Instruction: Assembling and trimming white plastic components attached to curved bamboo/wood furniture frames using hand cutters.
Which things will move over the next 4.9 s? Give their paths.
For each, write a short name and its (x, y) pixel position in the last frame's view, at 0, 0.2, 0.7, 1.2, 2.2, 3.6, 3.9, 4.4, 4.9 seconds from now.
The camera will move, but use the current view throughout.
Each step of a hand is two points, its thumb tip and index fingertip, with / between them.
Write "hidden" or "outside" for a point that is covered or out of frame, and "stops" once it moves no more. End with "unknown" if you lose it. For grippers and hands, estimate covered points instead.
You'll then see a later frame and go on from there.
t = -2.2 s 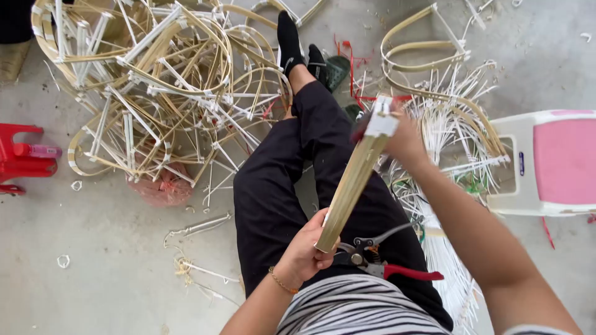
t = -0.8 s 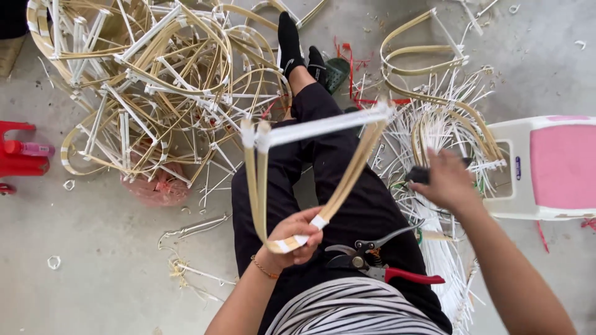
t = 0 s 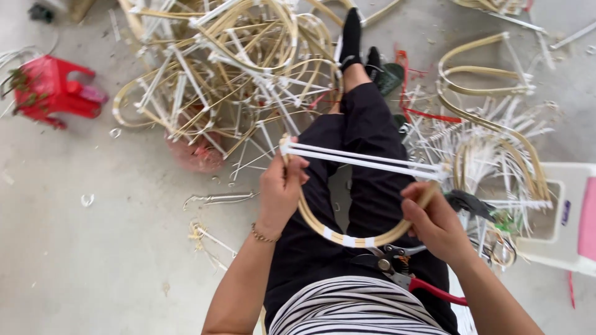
U-shaped bamboo frame with white crossbars: (361, 195) (367, 196) (330, 245) (323, 235) (323, 249) (301, 265) (313, 287) (305, 266) (274, 27)
red-handled pruning shears: (400, 272) (400, 272) (400, 272) (400, 272) hidden (401, 238) (397, 237) (395, 221) (405, 277)
left hand: (296, 157)/(294, 138) (294, 156)/(295, 137) (385, 199)/(397, 190) (354, 230)/(366, 202) (363, 270)/(363, 258) (351, 218)/(362, 206) (357, 218)/(368, 219) (346, 220)/(354, 212) (232, 132)/(227, 128)
right hand: (408, 204)/(405, 195) (408, 215)/(405, 205) (365, 210)/(356, 212) (389, 216)/(398, 242) (372, 262)/(387, 283) (410, 279)/(396, 223) (413, 281)/(392, 223) (402, 251)/(397, 236) (422, 298)/(415, 253)

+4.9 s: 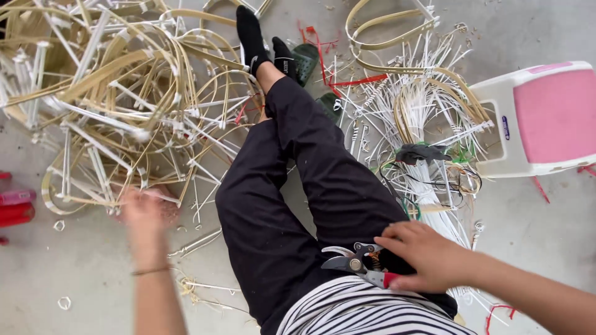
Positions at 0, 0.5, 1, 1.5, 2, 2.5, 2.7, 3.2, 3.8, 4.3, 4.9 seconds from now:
U-shaped bamboo frame with white crossbars: (440, 105) (440, 105) (440, 110) (442, 95) (296, 158) (295, 166) (283, 188) (286, 203) (294, 199) (284, 194) (296, 208)
red-handled pruning shears: (371, 268) (363, 249) stops
dark work glove: (422, 154) (422, 154) (415, 150) (436, 164) (433, 173) hidden hidden hidden hidden hidden (364, 146)
left hand: (154, 195)/(149, 191) (256, 197)/(236, 180) (255, 192)/(236, 178) (265, 178)/(255, 166) (231, 181)/(237, 168) (244, 187)/(249, 167) (255, 211)/(236, 178) (270, 210)/(261, 187) (277, 205)/(269, 190) (253, 213)/(208, 187) (275, 210)/(263, 180)
right hand: (395, 280)/(374, 238) (396, 143)/(403, 139) (394, 146)/(411, 134) (440, 167)/(434, 155) (480, 153)/(472, 147) (306, 207)/(289, 165) (313, 192)/(293, 162) (304, 188)/(298, 166) (323, 182)/(315, 170) (329, 191)/(306, 157) (302, 197)/(291, 173)

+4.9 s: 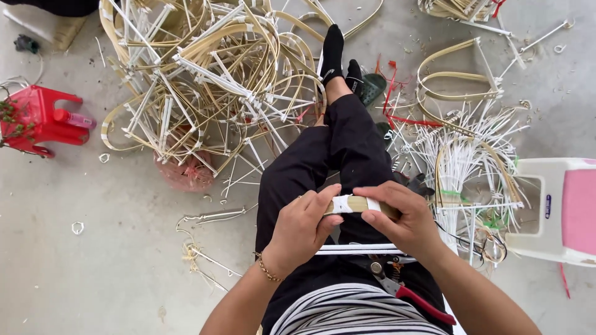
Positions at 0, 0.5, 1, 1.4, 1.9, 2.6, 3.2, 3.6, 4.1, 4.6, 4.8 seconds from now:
U-shaped bamboo frame with white crossbars: (359, 221) (351, 221) (364, 194) (359, 212) (363, 222) (329, 232) (287, 245) (291, 251) (297, 244) (311, 265) (269, 283)
red-handled pruning shears: (391, 279) (391, 279) (391, 279) (391, 279) (391, 279) (391, 279) (391, 279) (391, 279) (391, 279) (426, 257) (428, 234)
left hand: (342, 217)/(337, 186) (338, 208)/(335, 191) (352, 276)/(341, 269) (307, 195)/(294, 187) (292, 191)/(275, 170) (263, 179)/(265, 163) (318, 241)/(323, 227) (339, 265)/(333, 248) (342, 254)/(340, 234) (279, 171)/(277, 137) (314, 215)/(323, 197)
right hand: (364, 214)/(359, 189) (375, 206)/(367, 196) (455, 160)/(415, 164) (458, 202)/(424, 209) (449, 221)/(413, 215) (377, 288)/(365, 269) (347, 223)/(360, 237) (357, 257)/(375, 279) (372, 248)/(376, 270) (449, 281)/(440, 263) (420, 285)/(412, 255)

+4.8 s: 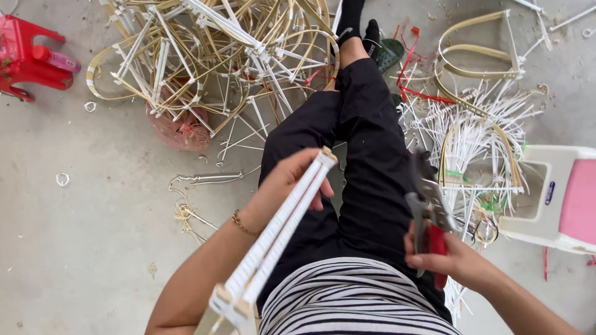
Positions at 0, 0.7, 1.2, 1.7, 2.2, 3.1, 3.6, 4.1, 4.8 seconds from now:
U-shaped bamboo frame with white crossbars: (270, 242) (313, 277) (298, 273) (317, 197) (300, 246) (316, 277) (312, 276) (308, 279) (302, 274)
red-handled pruning shears: (430, 214) (387, 229) (374, 220) (398, 181) (376, 173) (412, 198) (393, 212) (388, 220) (375, 215)
left hand: (323, 179)/(334, 162) (350, 211)/(362, 212) (341, 207)/(351, 208) (274, 137)/(276, 117) (344, 200)/(353, 173) (340, 200)/(345, 197) (338, 194)/(346, 196) (349, 203)/(351, 217) (340, 202)/(338, 215)
right hand: (416, 262)/(411, 233) (400, 270)/(377, 211) (382, 249)/(369, 214) (375, 224)/(370, 189) (367, 216)/(362, 180) (400, 251)/(394, 229) (393, 266)/(378, 233) (390, 260)/(377, 201) (378, 246)/(369, 216)

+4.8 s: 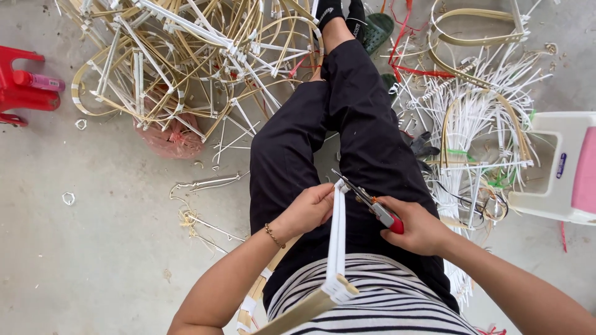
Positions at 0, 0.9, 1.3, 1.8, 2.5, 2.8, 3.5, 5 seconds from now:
U-shaped bamboo frame with white crossbars: (307, 270) outside stops
U-shaped bamboo frame with white crossbars: (484, 135) (484, 135) (490, 140) (409, 93) (342, 145) (351, 158) (342, 126) (347, 135)
red-handled pruning shears: (374, 207) (396, 243) stops
left hand: (339, 193)/(339, 206) (289, 147)/(273, 127) (289, 146)/(277, 128) (340, 113)/(330, 74) (295, 137)/(285, 110) (327, 158)/(333, 138) (282, 132)/(292, 125) (303, 150)/(298, 132)
right hand: (383, 234)/(371, 204) (431, 172)/(424, 163) (453, 167)/(452, 164) (518, 144)/(525, 118) (378, 143)/(376, 111) (374, 159)/(371, 127) (380, 143)/(401, 107) (403, 143)/(404, 119)

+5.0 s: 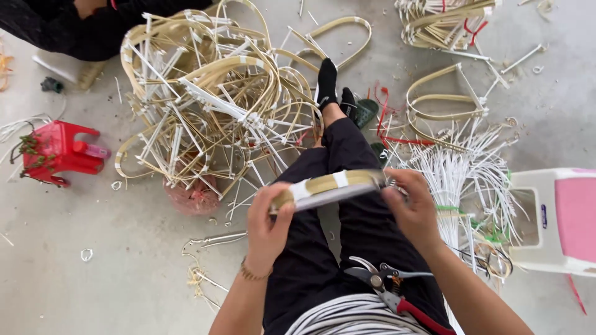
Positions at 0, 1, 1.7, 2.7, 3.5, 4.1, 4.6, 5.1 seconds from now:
U-shaped bamboo frame with white crossbars: (328, 190) (337, 229) (318, 242) (291, 284) (307, 309) (304, 312) (305, 307) (313, 304)
red-handled pruning shears: (389, 288) (389, 288) (389, 288) (391, 291) (407, 243) (387, 246) (372, 251) (370, 249)
left hand: (292, 201)/(289, 189) (271, 198)/(267, 180) (256, 193)/(261, 178) (327, 205)/(334, 214) (328, 234)/(331, 250) (327, 235)/(335, 249) (325, 229)/(337, 226) (335, 233)/(342, 225)
right hand: (377, 196)/(376, 177) (413, 216)/(400, 240) (378, 272)/(361, 272) (375, 282)/(368, 247) (400, 287)/(398, 273) (386, 277)/(390, 267) (383, 285)/(368, 228) (385, 277)/(369, 225)

